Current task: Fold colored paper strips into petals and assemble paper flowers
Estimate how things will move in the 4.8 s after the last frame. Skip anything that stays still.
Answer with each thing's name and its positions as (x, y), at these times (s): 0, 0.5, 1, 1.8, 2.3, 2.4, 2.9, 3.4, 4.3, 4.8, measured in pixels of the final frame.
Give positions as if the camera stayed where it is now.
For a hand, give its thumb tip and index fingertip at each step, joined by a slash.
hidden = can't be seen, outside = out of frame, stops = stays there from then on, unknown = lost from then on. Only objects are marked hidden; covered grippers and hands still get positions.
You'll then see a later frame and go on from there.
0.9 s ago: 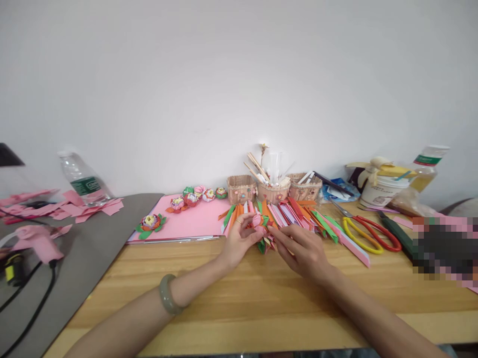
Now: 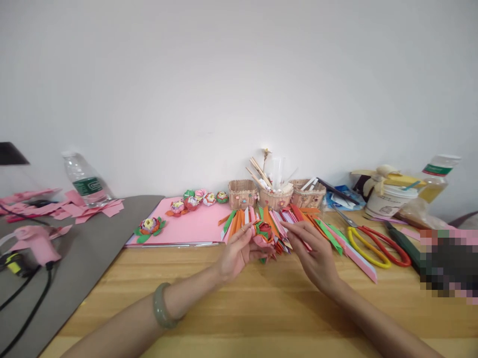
left hand: (254, 229)/(262, 230) (252, 226)/(273, 231) (257, 230)/(273, 230) (272, 247)/(268, 224) (268, 256)/(270, 230) (269, 257)/(270, 230) (267, 255)/(270, 232) (266, 254)/(267, 230) (269, 256)/(268, 235) (271, 254)/(265, 234)
right hand: (291, 233)/(277, 221) (285, 229)/(272, 218) (291, 231)/(285, 233) (285, 239)/(285, 247) (281, 241)/(281, 253) (282, 241)/(281, 253) (281, 244)/(278, 253) (278, 241)/(275, 252) (276, 250)/(279, 254) (280, 238)/(278, 251)

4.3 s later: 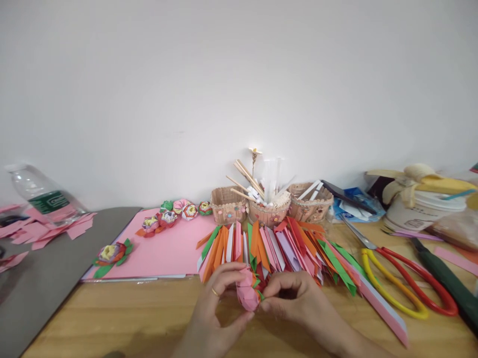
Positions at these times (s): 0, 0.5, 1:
right hand: (256, 311)/(261, 312) (260, 295)/(260, 308) (258, 297)/(261, 307)

